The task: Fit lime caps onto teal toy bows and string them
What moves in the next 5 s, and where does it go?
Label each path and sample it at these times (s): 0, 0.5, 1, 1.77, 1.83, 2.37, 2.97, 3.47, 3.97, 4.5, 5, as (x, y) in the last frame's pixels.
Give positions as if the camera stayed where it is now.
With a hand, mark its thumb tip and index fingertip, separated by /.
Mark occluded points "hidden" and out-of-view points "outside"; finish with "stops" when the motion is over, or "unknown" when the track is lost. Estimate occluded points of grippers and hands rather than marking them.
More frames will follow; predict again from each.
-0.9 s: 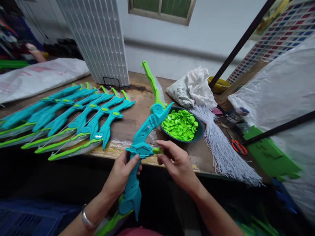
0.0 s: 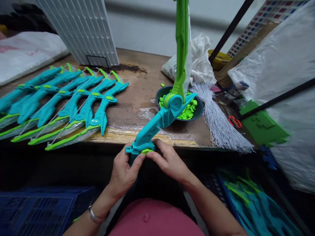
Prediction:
teal toy bow with lime tips: (141, 147) (131, 143) (105, 134) (60, 206) (60, 208) (63, 198) (97, 175) (129, 165) (147, 169) (138, 150) (138, 153)
lime plastic cap: (147, 151) (131, 145) (97, 138) hidden hidden hidden hidden hidden hidden hidden hidden
lime plastic cap: hidden hidden hidden (71, 200) (76, 195) (67, 198) (105, 163) (128, 173) (147, 175) (139, 152) (135, 152)
left hand: (143, 152)/(142, 148) (130, 143)/(129, 145) (93, 134)/(114, 123) (54, 167)/(70, 169) (51, 175)/(72, 171) (49, 191)/(73, 169) (87, 173)/(92, 160) (131, 170)/(123, 149) (147, 172)/(140, 156) (140, 152)/(136, 156) (146, 164)/(146, 157)
right hand: (147, 151)/(147, 147) (155, 130)/(155, 130) (175, 104)/(176, 104) (90, 214)/(68, 212) (88, 219)/(65, 216) outside/(64, 213) (94, 201)/(104, 164) (132, 188)/(146, 174) (147, 190)/(163, 179) (206, 126)/(211, 124) unknown

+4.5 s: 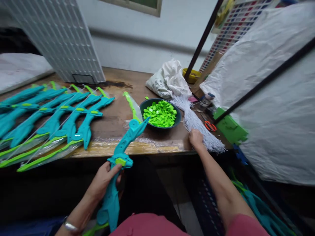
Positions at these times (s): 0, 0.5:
left hand: (122, 162)/(119, 167) (126, 173)/(127, 167)

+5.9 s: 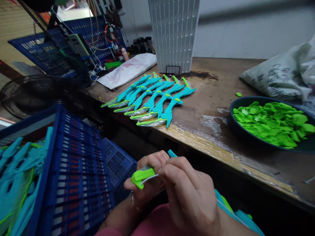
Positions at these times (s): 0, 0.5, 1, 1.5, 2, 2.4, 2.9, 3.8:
teal toy bow with lime tips: (224, 208) (233, 212) (164, 197) (173, 193) (183, 196) (188, 201) (190, 204) (192, 208)
white bow string: (152, 177) (194, 187) (242, 198) (180, 152) (174, 155) (180, 167) (180, 170) (180, 172)
right hand: (164, 178)/(154, 176) (160, 176)/(149, 164) (174, 169)/(163, 169) (189, 155)/(181, 151) (178, 156)/(179, 159) (185, 160)/(182, 166) (181, 158)/(178, 161) (181, 162)/(181, 166)

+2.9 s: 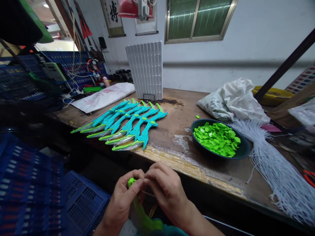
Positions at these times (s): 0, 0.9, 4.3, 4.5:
right hand: (147, 179)/(144, 183) (148, 183)/(148, 188) (213, 149)/(217, 152) (214, 147)/(218, 148)

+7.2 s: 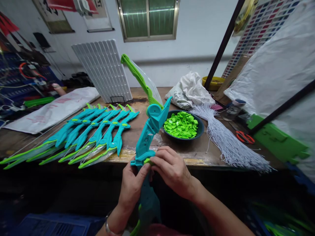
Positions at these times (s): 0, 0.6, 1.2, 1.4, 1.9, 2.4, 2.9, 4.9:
teal toy bow with lime tips: (143, 159) (148, 168) (134, 156) (125, 151) (108, 153) (94, 174) (117, 194) (151, 185)
lime plastic cap: (147, 161) (152, 172) (133, 159) (120, 152) hidden hidden hidden hidden
lime plastic cap: hidden hidden hidden hidden hidden hidden (126, 180) (150, 192)
left hand: (149, 163)/(148, 165) (151, 172)/(149, 168) (133, 158)/(136, 158) (120, 151)/(127, 148) (111, 145)/(121, 140) (97, 157)/(103, 155) (111, 178)/(122, 171) (153, 190)/(150, 172)
right hand: (152, 165)/(150, 162) (153, 174)/(156, 170) (163, 135)/(163, 136) (170, 128)/(171, 125) (172, 130)/(173, 127) (175, 124)/(178, 123) (135, 179)/(127, 181) (150, 210)/(163, 198)

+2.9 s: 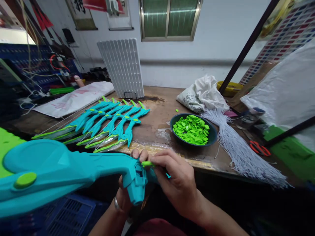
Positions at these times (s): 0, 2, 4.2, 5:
teal toy bow with lime tips: (134, 177) (162, 176) (140, 170) (138, 169)
lime plastic cap: (147, 164) (160, 182) (150, 172) (149, 170)
left hand: (131, 162)/(138, 159) (164, 181)/(161, 165) (134, 166)/(146, 158) (132, 166)/(145, 159)
right hand: (154, 165)/(148, 165) (160, 197)/(172, 190) (151, 183)/(149, 179) (147, 177)/(153, 183)

